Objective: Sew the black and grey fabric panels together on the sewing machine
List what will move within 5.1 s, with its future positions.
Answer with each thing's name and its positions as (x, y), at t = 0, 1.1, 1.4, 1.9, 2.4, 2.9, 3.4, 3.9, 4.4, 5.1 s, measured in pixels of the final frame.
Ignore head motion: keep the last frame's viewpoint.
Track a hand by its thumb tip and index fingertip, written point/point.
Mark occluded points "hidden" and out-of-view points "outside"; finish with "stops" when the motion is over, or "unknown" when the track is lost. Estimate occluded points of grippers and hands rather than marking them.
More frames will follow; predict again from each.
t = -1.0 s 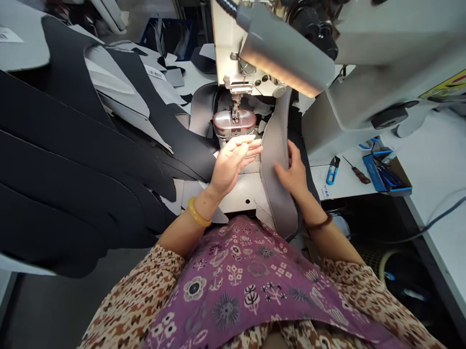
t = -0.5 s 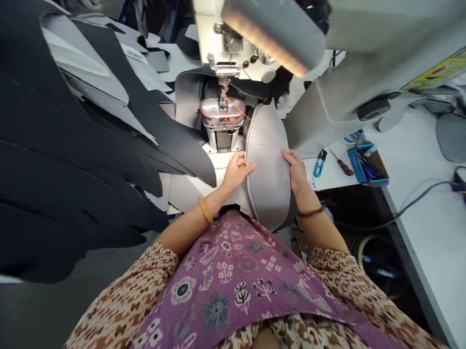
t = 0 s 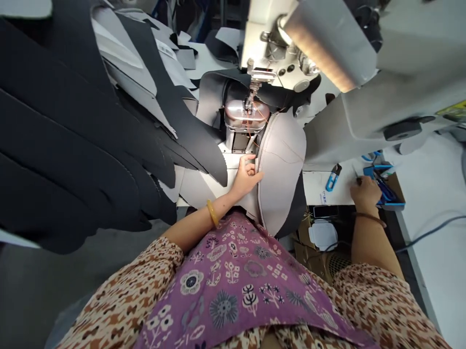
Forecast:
left hand: (264, 174)/(255, 159) (271, 161)/(260, 166) (270, 161)/(259, 166) (270, 161)/(257, 167) (270, 161)/(259, 167) stops
right hand: (358, 184)/(355, 179) (276, 173)/(269, 165) (277, 173)/(269, 165) (278, 173)/(269, 165) (279, 172)/(268, 166) (278, 173)/(269, 166) (280, 175)/(269, 168) (278, 171)/(270, 167) stops

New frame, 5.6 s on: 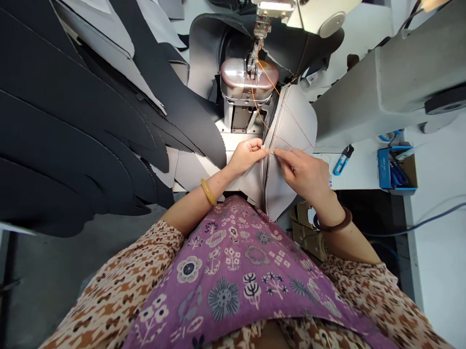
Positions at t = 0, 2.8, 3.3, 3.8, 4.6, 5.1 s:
black and grey fabric panel assembly: (290, 142) hidden (282, 143) (289, 154) (282, 147) (283, 143)
awl with dark red handle: hidden (277, 155) (275, 154) (278, 151) (283, 146) (270, 151)
right hand: (282, 159)/(274, 153) (278, 156)/(277, 162) (276, 155)/(276, 163) (302, 167)/(310, 185) (288, 148)/(283, 150) (274, 155)/(268, 153)

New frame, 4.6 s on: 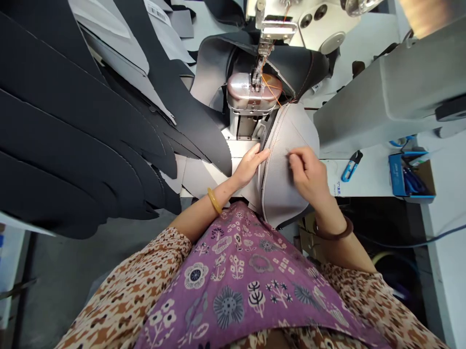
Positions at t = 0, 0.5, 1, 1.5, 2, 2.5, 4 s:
black and grey fabric panel assembly: (287, 155) (288, 151) (288, 151) (287, 150) (284, 151) (285, 170) (286, 166)
awl with dark red handle: (288, 154) (275, 159) (274, 158) (273, 159) (275, 159) hidden hidden
orange thread: (272, 91) (272, 91) (272, 91) (272, 91) (271, 94) (278, 100) (273, 97)
left hand: (272, 149)/(268, 155) (275, 149)/(270, 153) (274, 149)/(270, 155) (273, 151)/(271, 154) (274, 150)/(271, 155) (283, 145)/(272, 163) (262, 138)/(261, 153)
right hand: (293, 156)/(288, 157) (279, 163)/(274, 161) (279, 163)/(273, 161) (280, 164)/(273, 164) (278, 162)/(273, 165) (282, 163)/(287, 179) (332, 180)/(320, 195)

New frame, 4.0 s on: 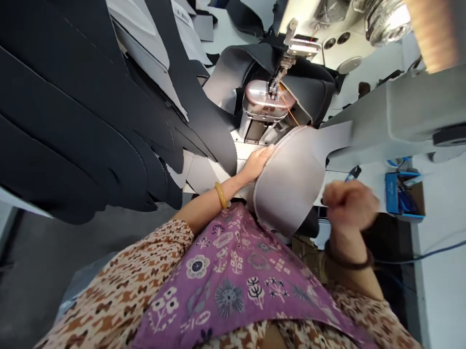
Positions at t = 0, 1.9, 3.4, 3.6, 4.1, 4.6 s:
black and grey fabric panel assembly: (291, 174) hidden (308, 168) stops
orange thread: (290, 110) (265, 131) hidden hidden hidden (302, 110)
right hand: (336, 191)/(323, 204) (249, 203)/(246, 201) (300, 176)/(301, 181) stops

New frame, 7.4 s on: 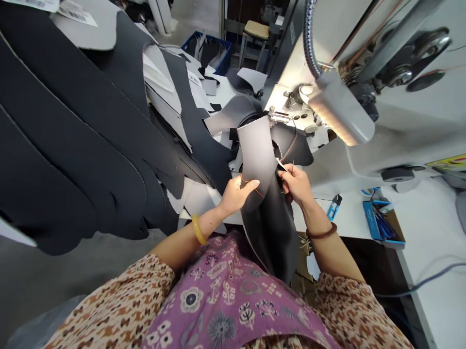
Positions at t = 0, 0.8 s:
black and grey fabric panel assembly: (265, 194) (274, 190)
awl with dark red handle: (286, 184) (297, 185)
orange thread: (252, 186) (267, 182)
left hand: (260, 180)/(260, 176) (266, 164)/(268, 144)
right hand: (279, 172)/(282, 173) (286, 170)/(287, 165)

